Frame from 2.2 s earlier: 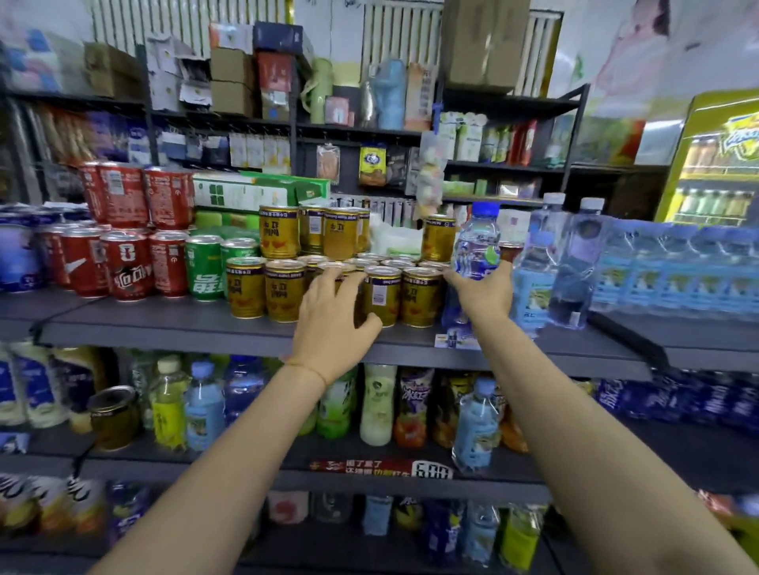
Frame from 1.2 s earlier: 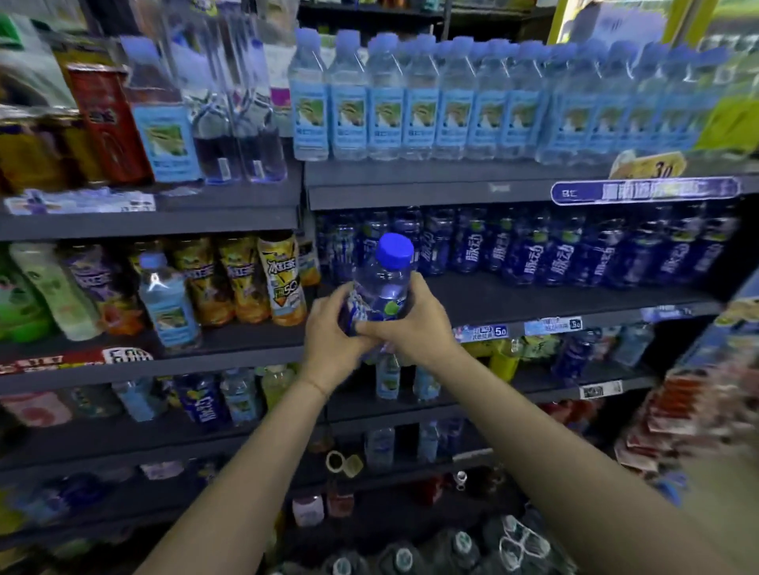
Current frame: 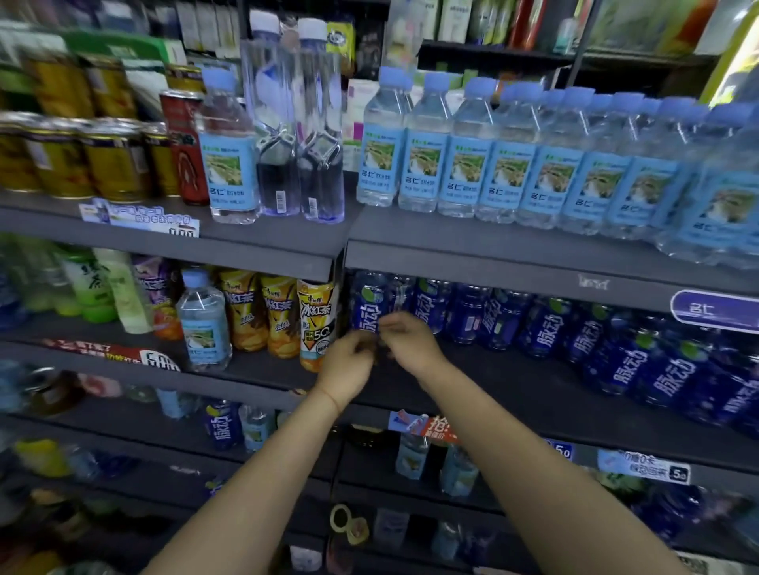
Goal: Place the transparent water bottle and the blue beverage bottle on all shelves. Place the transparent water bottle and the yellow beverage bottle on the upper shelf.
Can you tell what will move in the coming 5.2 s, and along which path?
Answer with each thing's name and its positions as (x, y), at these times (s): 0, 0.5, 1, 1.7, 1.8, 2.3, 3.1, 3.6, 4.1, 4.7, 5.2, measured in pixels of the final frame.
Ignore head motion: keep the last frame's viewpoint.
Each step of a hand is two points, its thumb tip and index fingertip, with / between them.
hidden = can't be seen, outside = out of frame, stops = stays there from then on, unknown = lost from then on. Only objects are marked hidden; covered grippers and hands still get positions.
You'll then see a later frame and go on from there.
clear water bottle with light blue label: (228, 148) (228, 148) (229, 146) (262, 142) (312, 139) (739, 222) outside outside outside stops
blue beverage bottle with peach label: (666, 512) (666, 512) (666, 512) (666, 512) (666, 512) (666, 512) (666, 512) (666, 512) (666, 512) (677, 505) (703, 554)
left hand: (367, 352)/(382, 338) (253, 286)/(282, 286) (126, 221)/(137, 191) (216, 173)/(225, 158) (289, 168)/(303, 166) outside/(734, 222) outside outside outside (731, 558)/(749, 570) outside
right hand: (385, 335)/(376, 325) (316, 304)/(292, 313) (202, 183)/(253, 168) (234, 170)/(254, 162) (275, 183)/(323, 152) outside outside outside outside (704, 520)/(690, 495) outside/(699, 536)

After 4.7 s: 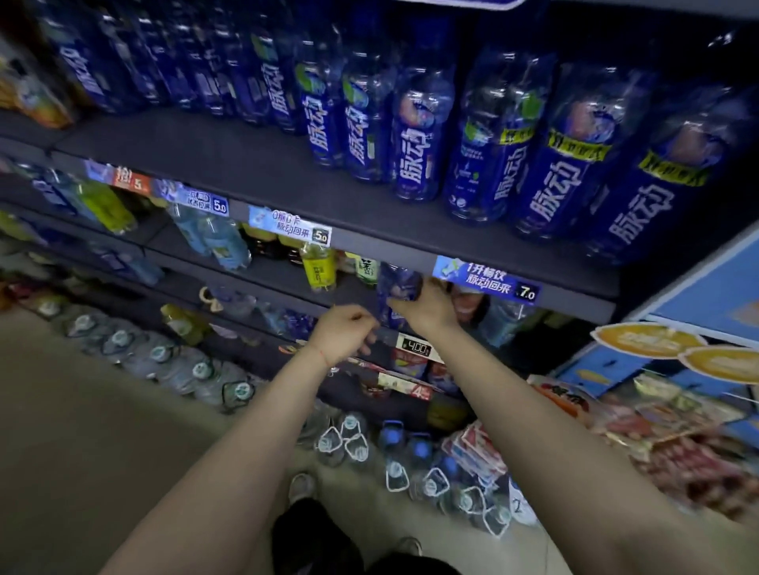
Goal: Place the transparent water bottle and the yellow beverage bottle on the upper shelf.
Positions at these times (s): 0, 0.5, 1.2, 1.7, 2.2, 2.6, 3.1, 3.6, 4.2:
blue beverage bottle with peach label: (397, 294) (346, 316) (167, 105) (166, 88) (128, 61) stops
clear water bottle with light blue label: (225, 241) (225, 241) (225, 241) (225, 241) (225, 241) (225, 241) (224, 238) (207, 253) (101, 203)
left hand: (368, 322)/(376, 331) (347, 356)/(332, 328) (177, 135)/(141, 85) (161, 96)/(151, 75) (100, 102)/(94, 70) (69, 126)/(77, 128) (151, 229)/(158, 234) (169, 261)/(179, 252) (77, 184)/(86, 171)
right hand: (387, 299)/(408, 285) (328, 325)/(347, 301) (172, 144)/(169, 91) (146, 126)/(162, 109) (136, 110)/(152, 82) (95, 117)/(74, 116) (193, 237)/(221, 232) (171, 243)/(192, 238) (50, 209)/(91, 193)

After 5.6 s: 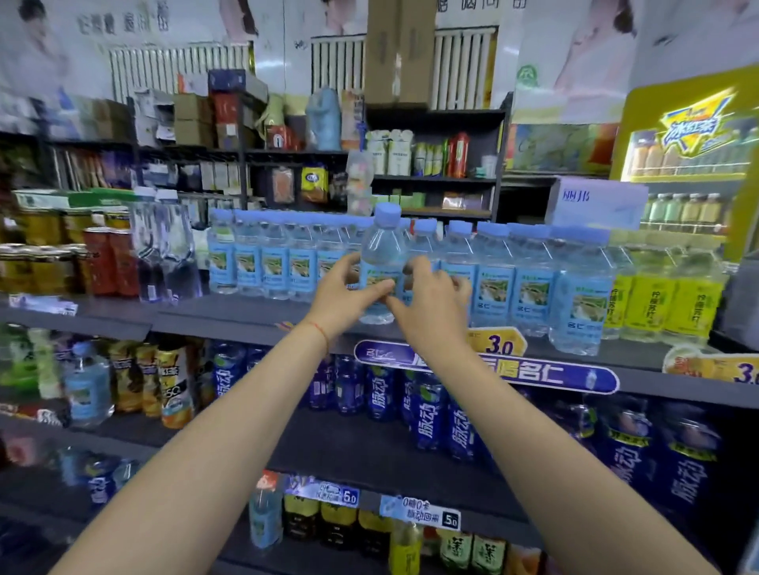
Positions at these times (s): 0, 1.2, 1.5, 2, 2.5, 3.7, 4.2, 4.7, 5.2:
clear water bottle with light blue label: (266, 512) (266, 512) (266, 512) (256, 511) (141, 548) (343, 265) (354, 266) stops
left hand: (390, 281)/(376, 261) (256, 442)/(264, 453) (234, 554)/(238, 560) (204, 525)/(207, 530) (151, 540)/(177, 519) (350, 271)/(334, 263) (345, 300)/(337, 269) (323, 448)/(319, 465) (354, 564)/(353, 552)
right hand: (388, 290)/(407, 273) (296, 451)/(292, 458) (279, 567)/(281, 564) (241, 510)/(266, 501) (145, 518)/(165, 514) (358, 294)/(374, 264) (360, 309)/(374, 281) (345, 462)/(347, 473) (398, 545)/(418, 530)

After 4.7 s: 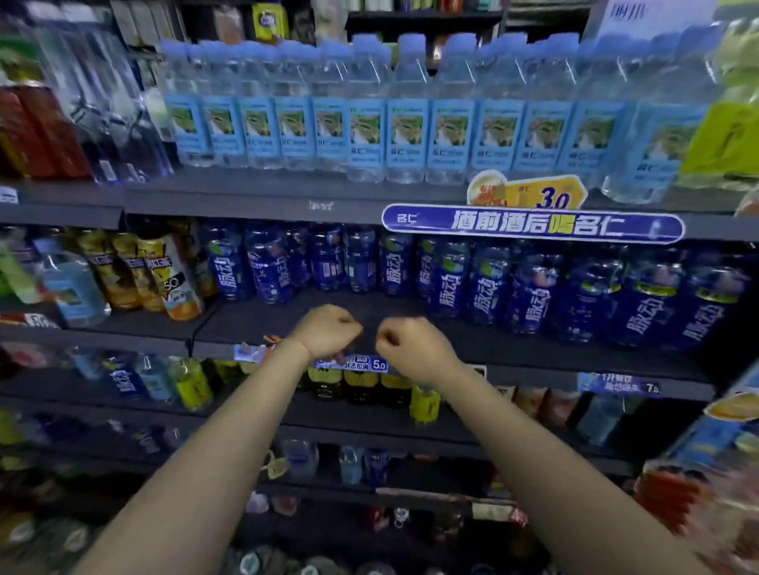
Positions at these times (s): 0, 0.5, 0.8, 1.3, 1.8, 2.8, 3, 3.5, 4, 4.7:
yellow beverage bottle: (425, 403) (426, 404) (422, 406) (354, 432) (342, 286) outside (730, 123) (722, 126) (721, 136) (721, 136)
left hand: (355, 329)/(353, 345) (390, 421)/(387, 412) (378, 434)/(374, 426) (369, 443)/(361, 428) (345, 325)/(349, 287) (686, 162)/(620, 138) (687, 167)/(619, 140) (691, 167)/(621, 140) (716, 218)/(699, 242) (599, 433)/(610, 442)
right hand: (381, 339)/(385, 350) (426, 403)/(441, 389) (413, 393)/(424, 396) (358, 403)/(365, 425) (341, 302)/(347, 291) outside (719, 155)/(722, 141) (712, 151)/(733, 123) (704, 281)/(694, 297) (623, 416)/(623, 416)

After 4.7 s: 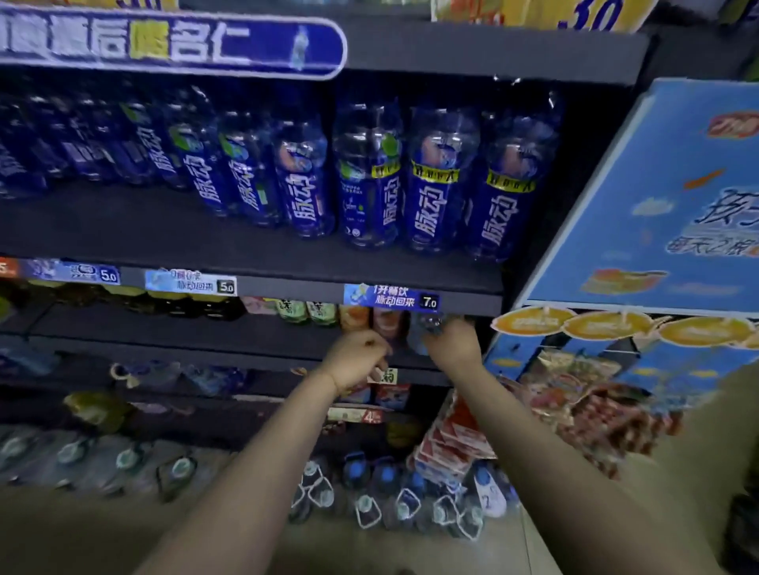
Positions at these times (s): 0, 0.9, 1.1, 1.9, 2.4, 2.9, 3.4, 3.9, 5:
clear water bottle with light blue label: (425, 332) (278, 379) (190, 352) outside outside outside outside stops
left hand: (378, 349)/(389, 358) (293, 363)/(299, 367) (168, 339)/(203, 325) outside outside outside outside outside outside
right hand: (425, 329)/(433, 328) (320, 316)/(302, 350) (190, 294)/(203, 314) outside outside outside outside outside outside

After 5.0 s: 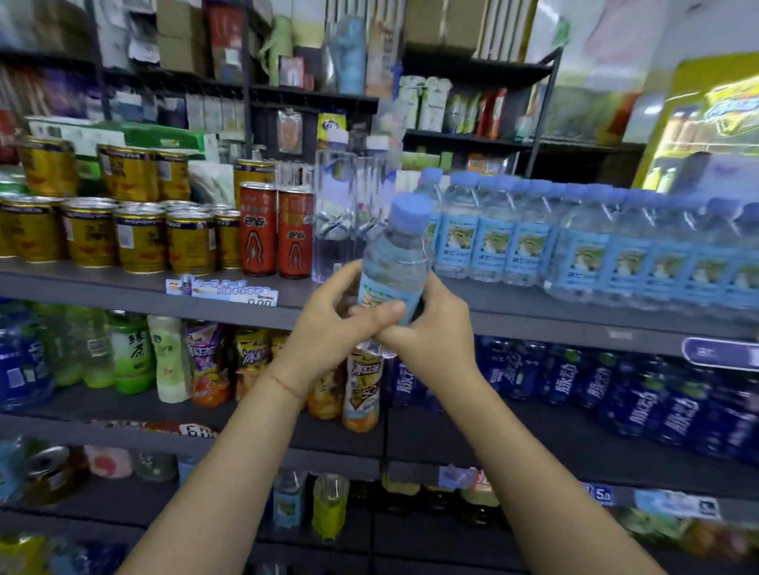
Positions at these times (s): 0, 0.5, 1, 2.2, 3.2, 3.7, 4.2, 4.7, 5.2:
clear water bottle with light blue label: (393, 270) (542, 242) (535, 238) hidden (539, 232) (539, 232) (539, 232) (539, 232) hidden
yellow beverage bottle: (330, 506) hidden hidden (327, 500) (526, 401) (566, 251) (525, 231) (542, 234) hidden
left hand: (411, 307)/(397, 265) (560, 253)/(543, 240) (541, 276)/(514, 247) (286, 527)/(295, 530) (542, 439)/(504, 376) (527, 283)/(520, 262) (502, 282)/(495, 264) (458, 330)/(473, 337) (278, 545)/(286, 550)
right hand: (359, 310)/(387, 280) (539, 280)/(567, 251) (569, 279)/(576, 277) (319, 502)/(342, 476) (493, 451)/(506, 397) (531, 269)/(548, 270) (510, 276)/(524, 277) (512, 325)/(506, 326) (322, 560)/(324, 546)

